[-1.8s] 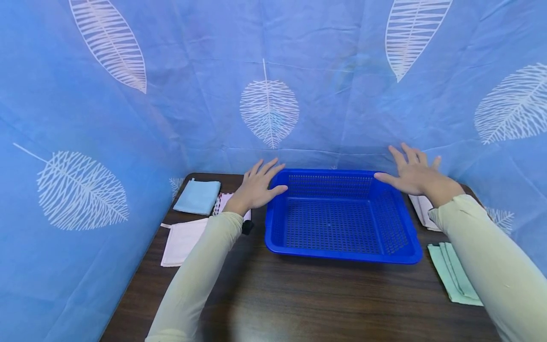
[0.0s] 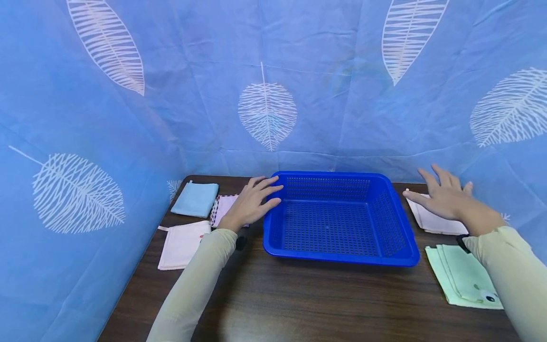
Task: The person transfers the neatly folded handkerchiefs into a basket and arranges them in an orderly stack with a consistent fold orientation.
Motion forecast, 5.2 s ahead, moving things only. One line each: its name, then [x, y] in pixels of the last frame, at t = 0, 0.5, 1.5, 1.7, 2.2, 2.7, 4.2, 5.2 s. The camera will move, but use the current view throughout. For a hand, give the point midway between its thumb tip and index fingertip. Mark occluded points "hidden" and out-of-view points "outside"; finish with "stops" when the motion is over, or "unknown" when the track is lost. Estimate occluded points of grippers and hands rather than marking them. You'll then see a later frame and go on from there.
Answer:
right hand: [420, 179] [431, 192] [447, 217] [450, 223] [458, 236] [470, 245] [490, 265] [494, 262]

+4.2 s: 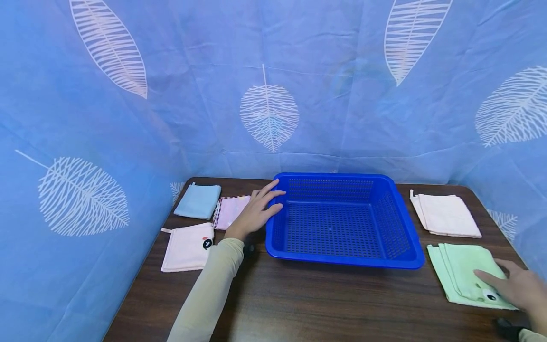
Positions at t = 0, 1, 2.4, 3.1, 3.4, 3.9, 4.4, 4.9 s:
folded light green handkerchief: [468, 275] [465, 270] [465, 262] [469, 250] [470, 243] [468, 234] [466, 225] [460, 211]
right hand: [496, 267] [501, 264] [507, 256] [506, 239] [506, 233] unknown

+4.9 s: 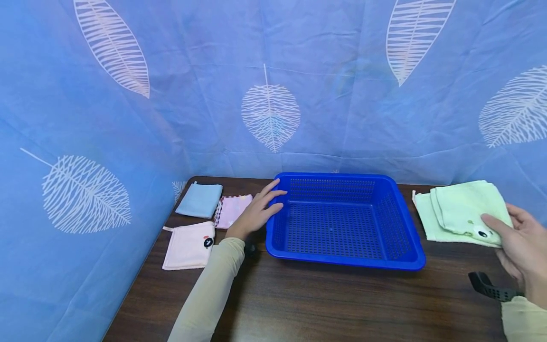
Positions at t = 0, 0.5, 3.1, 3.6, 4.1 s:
folded light green handkerchief: [462, 213] [450, 204] hidden [384, 186] [375, 184]
right hand: [496, 204] [485, 195] unknown

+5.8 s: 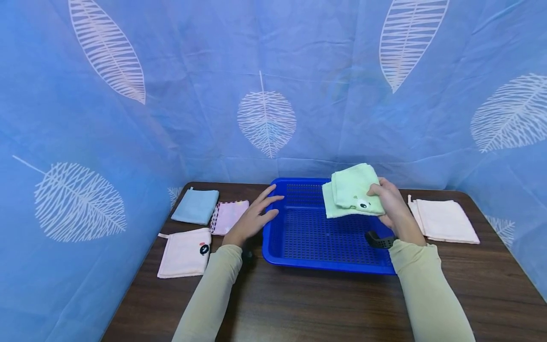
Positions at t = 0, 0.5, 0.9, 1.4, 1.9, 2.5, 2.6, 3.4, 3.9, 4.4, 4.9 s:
folded light green handkerchief: [353, 192] [351, 195] [346, 199] [343, 208] [344, 214] [344, 219] [344, 219] [341, 224] stops
right hand: [373, 185] [369, 188] [366, 190] [360, 197] [359, 203] [356, 204] [358, 202] [363, 213] [361, 216] stops

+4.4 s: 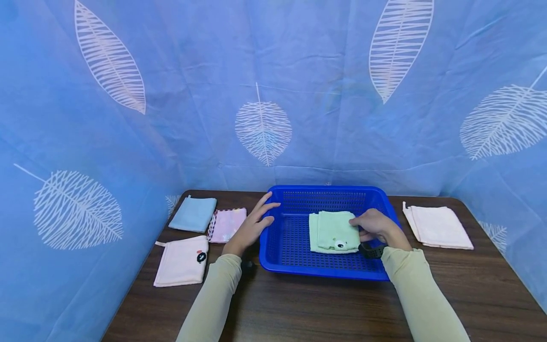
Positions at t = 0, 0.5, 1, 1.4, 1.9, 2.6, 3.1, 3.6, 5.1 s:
right hand: [357, 224] [356, 222] [353, 209] [352, 204] [351, 195] [354, 192] [361, 190] [370, 190] [406, 194]

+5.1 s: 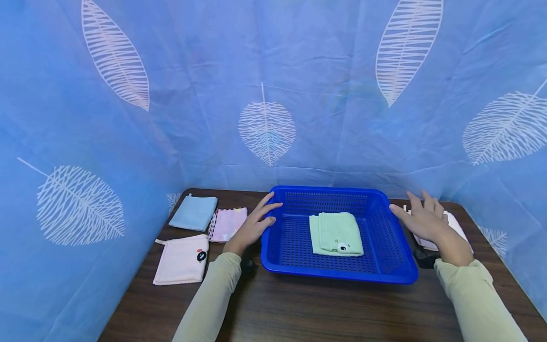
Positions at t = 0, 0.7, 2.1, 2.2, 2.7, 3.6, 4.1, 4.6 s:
right hand: [409, 197] [423, 207] [437, 221] [436, 222] [443, 225] [454, 233] [462, 234] [460, 239]

